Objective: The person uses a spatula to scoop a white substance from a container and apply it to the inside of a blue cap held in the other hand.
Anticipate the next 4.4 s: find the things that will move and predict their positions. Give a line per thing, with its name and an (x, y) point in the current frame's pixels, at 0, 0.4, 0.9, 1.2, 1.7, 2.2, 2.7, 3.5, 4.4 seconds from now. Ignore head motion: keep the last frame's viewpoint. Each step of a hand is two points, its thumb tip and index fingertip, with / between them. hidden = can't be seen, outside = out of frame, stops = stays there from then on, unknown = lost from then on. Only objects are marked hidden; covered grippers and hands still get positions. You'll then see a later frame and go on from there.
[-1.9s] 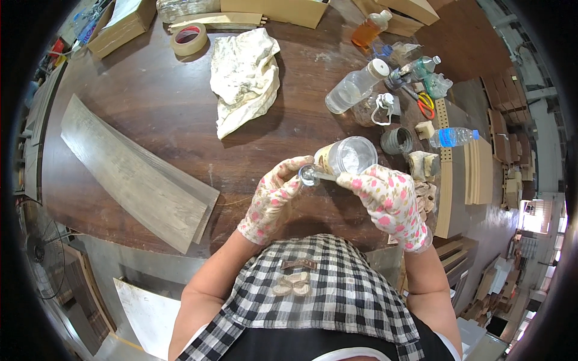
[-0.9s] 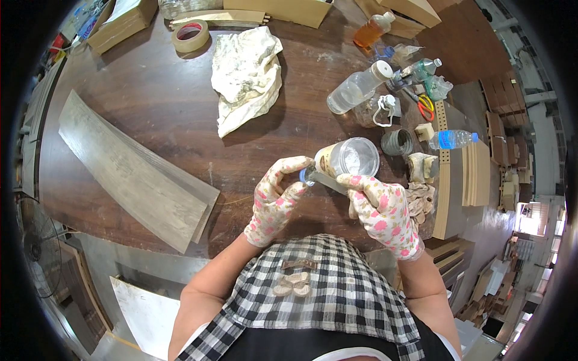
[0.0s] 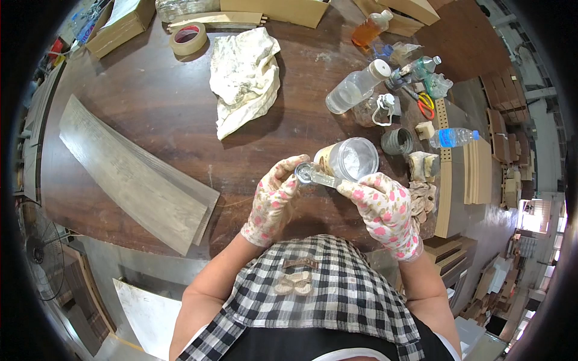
small blue bottle cap: (304, 173) (308, 177) (309, 178) (309, 177) (311, 184) (312, 192) (316, 198) (314, 191) (311, 191)
flat metal spatula: (326, 180) (329, 176) (330, 181) (333, 189) (328, 189) (328, 202) (336, 197) (328, 196) (330, 192)
left hand: (298, 178)/(303, 158) (301, 180)/(306, 160) (304, 183)/(307, 163) (304, 183)/(304, 161) (301, 189)/(311, 165) (299, 194)/(314, 172) (301, 200)/(319, 181) (305, 192)/(316, 173) (302, 190)/(314, 177)
right hand: (358, 200)/(345, 187) (359, 186)/(350, 178) (360, 196)/(347, 184) (359, 200)/(347, 184) (357, 205)/(344, 194) (356, 216)/(342, 200) (362, 208)/(351, 194) (359, 206)/(345, 192) (356, 196)/(344, 188)

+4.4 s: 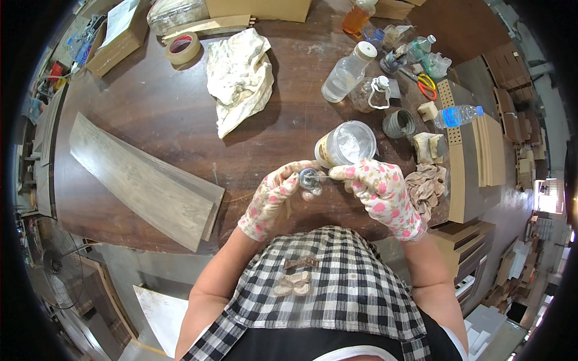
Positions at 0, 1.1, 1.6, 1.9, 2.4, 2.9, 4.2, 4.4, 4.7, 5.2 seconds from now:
small blue bottle cap: (309, 179) (309, 173) (306, 170) (304, 168) (305, 166) (308, 167) (307, 171) (307, 169) (308, 169) (303, 167)
flat metal spatula: (325, 177) (324, 172) (328, 170) (329, 172) (323, 164) (326, 171) (322, 166) (324, 175) stops
left hand: (298, 178)/(313, 165) (297, 170)/(309, 154) (297, 171)/(306, 154) (300, 170)/(304, 152) (294, 167)/(304, 150) (297, 168)/(306, 150) (298, 172)/(309, 156) (297, 171)/(308, 154) (300, 171)/(307, 154) (301, 175)/(301, 153)

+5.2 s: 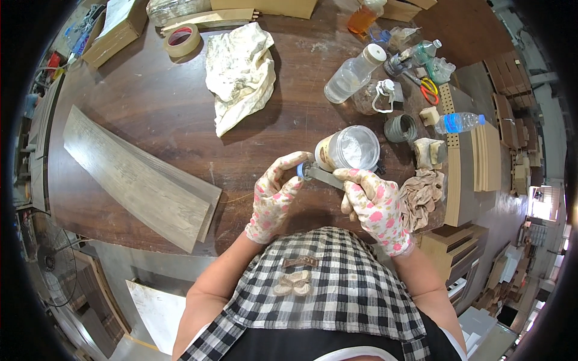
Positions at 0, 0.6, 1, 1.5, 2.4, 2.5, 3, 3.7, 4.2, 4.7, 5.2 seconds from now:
left hand: (302, 179)/(303, 155) (297, 173)/(303, 152) (300, 175)/(310, 157) (301, 179)/(315, 163) (303, 177)/(308, 156) (304, 177)/(307, 155) (302, 176)/(305, 154) (300, 174)/(306, 153) (303, 176)/(309, 157) (304, 178)/(307, 158) (301, 173)/(306, 153)
right hand: (348, 188)/(337, 177) (354, 188)/(343, 170) (352, 181)/(340, 170) (356, 184)/(346, 174) (352, 194)/(339, 178) (356, 185)/(347, 169) (354, 185)/(342, 168) (356, 188)/(344, 172) (353, 188)/(340, 174) (352, 187)/(342, 175) (350, 193)/(337, 176)

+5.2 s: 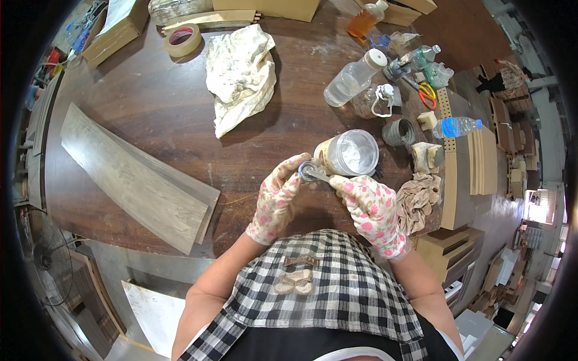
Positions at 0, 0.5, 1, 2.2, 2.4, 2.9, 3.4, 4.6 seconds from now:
flat metal spatula: (322, 177) (322, 180) (329, 172) (331, 178) (349, 179) (339, 173) (337, 181) (338, 181)
right hand: (348, 195)/(335, 180) (349, 198)/(338, 184) (356, 192)/(349, 179) (354, 185)/(343, 173) (373, 185)/(363, 175) (367, 182)/(354, 170) (364, 193)/(351, 181) (365, 202)/(355, 188)

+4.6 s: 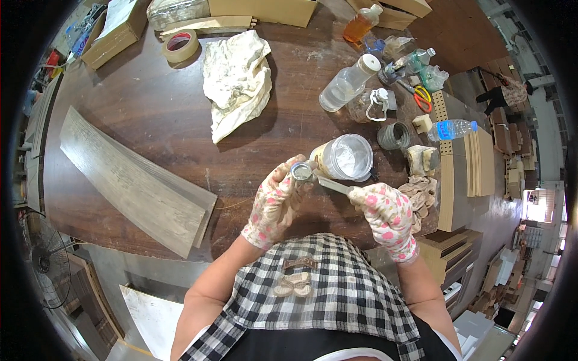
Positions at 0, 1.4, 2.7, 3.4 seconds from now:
small blue bottle cap: (301, 171) (309, 180) (304, 185) (268, 208)
flat metal spatula: (333, 185) (334, 188) (327, 196) (294, 220)
left hand: (290, 175)/(300, 156) (305, 186)/(309, 166) (297, 191)/(300, 169) (258, 212)/(266, 192)
right hand: (360, 206)/(350, 192) (357, 204)/(347, 187) (350, 218)/(341, 198) (317, 244)/(309, 227)

